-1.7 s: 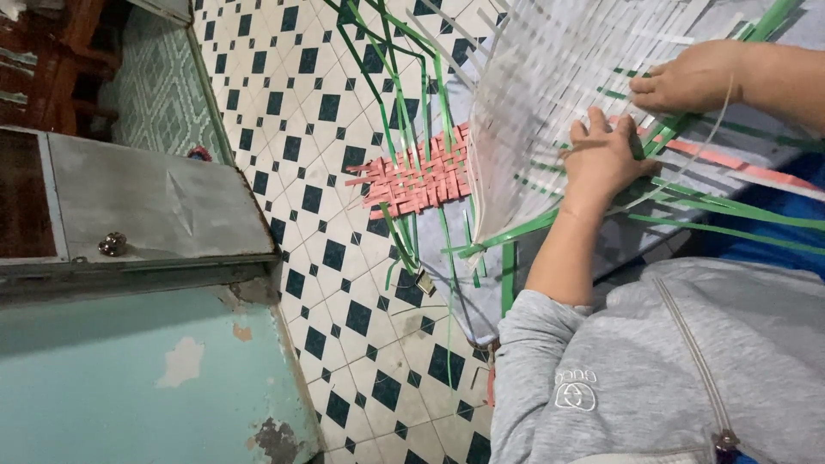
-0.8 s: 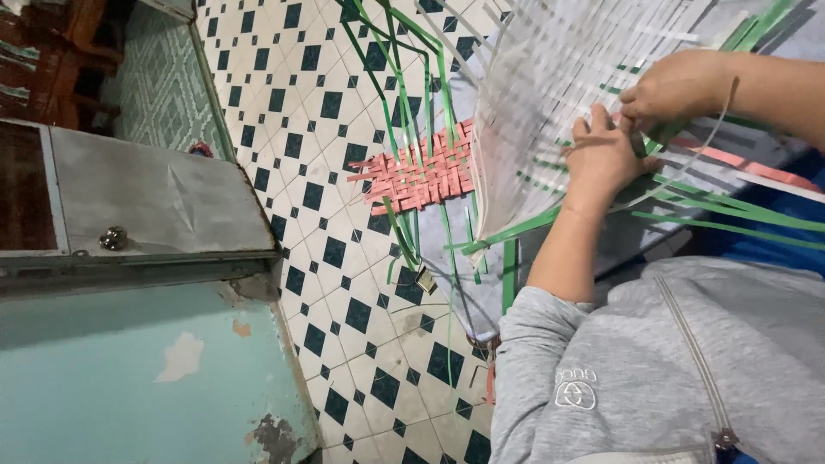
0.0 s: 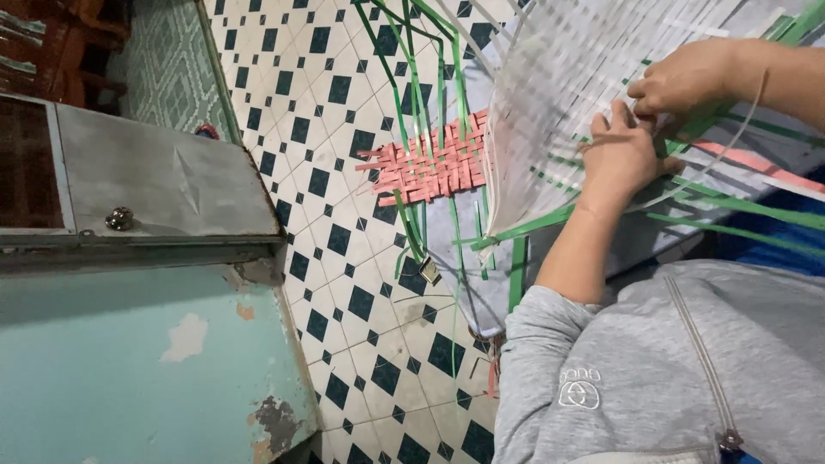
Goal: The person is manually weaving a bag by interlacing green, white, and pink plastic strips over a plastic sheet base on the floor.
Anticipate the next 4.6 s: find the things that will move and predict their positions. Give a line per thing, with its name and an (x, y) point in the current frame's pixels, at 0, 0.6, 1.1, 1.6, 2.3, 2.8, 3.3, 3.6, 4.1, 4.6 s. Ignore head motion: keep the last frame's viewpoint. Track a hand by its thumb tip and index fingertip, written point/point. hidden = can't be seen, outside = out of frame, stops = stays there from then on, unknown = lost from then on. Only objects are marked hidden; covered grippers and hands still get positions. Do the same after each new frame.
left hand: (682, 161)/(646, 113) (684, 164)/(643, 125) (684, 167)/(655, 125) (686, 163)/(652, 130) (686, 163)/(647, 114) (685, 165)/(649, 123) (685, 163)/(644, 116) (688, 162)/(653, 128) stops
right hand: (669, 128)/(657, 119) (685, 114)/(644, 114) (713, 79)/(701, 80) (704, 92)/(675, 88) (669, 125)/(656, 114) (671, 130)/(651, 116) (676, 131)/(655, 118) (708, 90)/(686, 85) (698, 92)/(693, 94) (700, 97)/(694, 97)

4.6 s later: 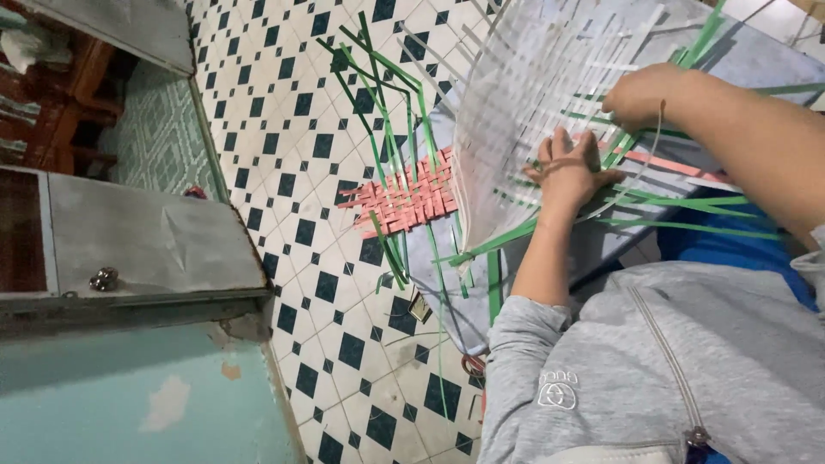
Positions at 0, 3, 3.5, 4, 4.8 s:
left hand: (624, 175)/(596, 148) (621, 175)/(589, 135) (619, 176)/(591, 135) (619, 177)/(592, 136) (560, 125)/(548, 109)

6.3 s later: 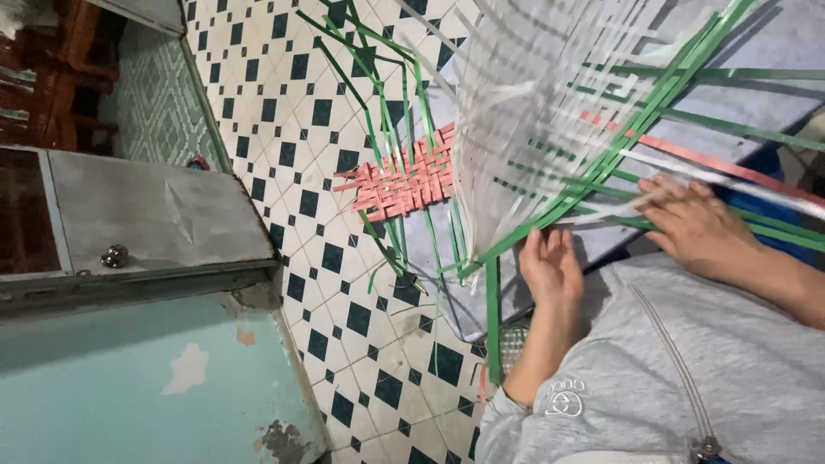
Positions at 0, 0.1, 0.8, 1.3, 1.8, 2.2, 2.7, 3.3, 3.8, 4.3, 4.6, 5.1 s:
white and green woven strip panel: (561, 119) (563, 117) (544, 97) (542, 100) (536, 110) (541, 104) (536, 103) (539, 103) (535, 98) stops
left hand: (537, 233)/(537, 237) (529, 220)/(532, 225) (516, 200)/(508, 194) (531, 195)/(521, 192) (584, 229)/(565, 218) (594, 171)/(589, 146) (601, 174)/(589, 145) (609, 173)/(592, 161) (602, 138)/(587, 98) (598, 133)/(576, 99) (596, 130)/(577, 100) (593, 125)/(571, 100)
right hand: (654, 237)/(637, 200) (652, 239)/(639, 204) (585, 219)/(563, 170) (578, 223)/(567, 163) (578, 218)/(569, 166) (607, 209)/(579, 169) (609, 219)/(588, 177) (633, 136)/(625, 124) (620, 130)/(614, 120) (628, 114)/(629, 107) (620, 111)/(636, 100) (616, 107)/(634, 94)

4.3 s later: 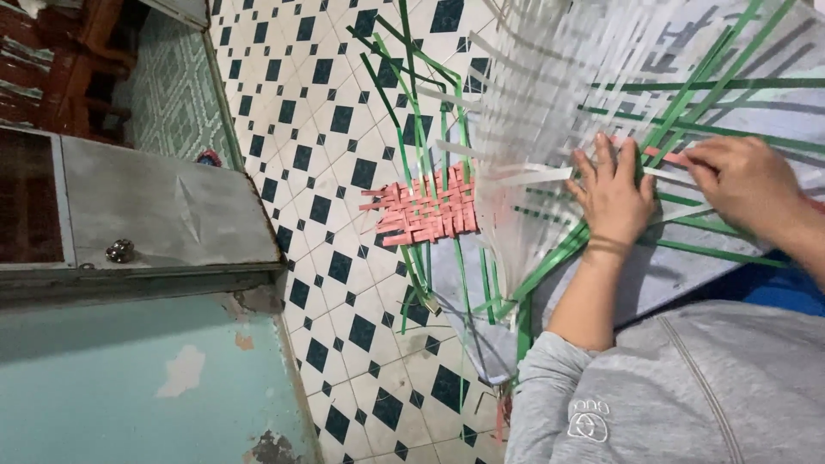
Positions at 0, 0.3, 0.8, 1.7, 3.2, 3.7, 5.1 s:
right hand: (685, 163)/(685, 156) (674, 159)/(692, 149) (670, 154)/(689, 142) (671, 154)/(668, 137) (732, 128)/(715, 124) (724, 116)/(701, 88) (666, 156)/(677, 120)

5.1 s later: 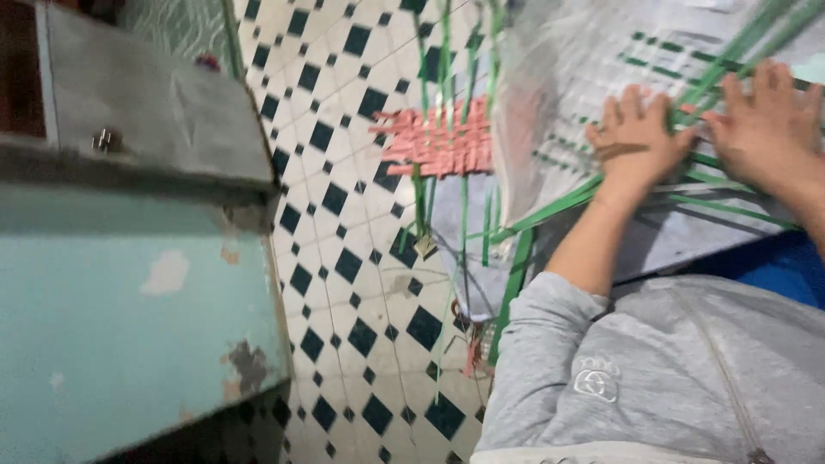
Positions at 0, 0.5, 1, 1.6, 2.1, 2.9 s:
white and green woven strip panel: (606, 88) (603, 96) (604, 89) (624, 90) stops
left hand: (697, 129)/(666, 101) (696, 138)/(679, 90) (707, 141)/(679, 100) (689, 171)/(677, 128) (695, 160)/(678, 136) (721, 149)/(698, 100)

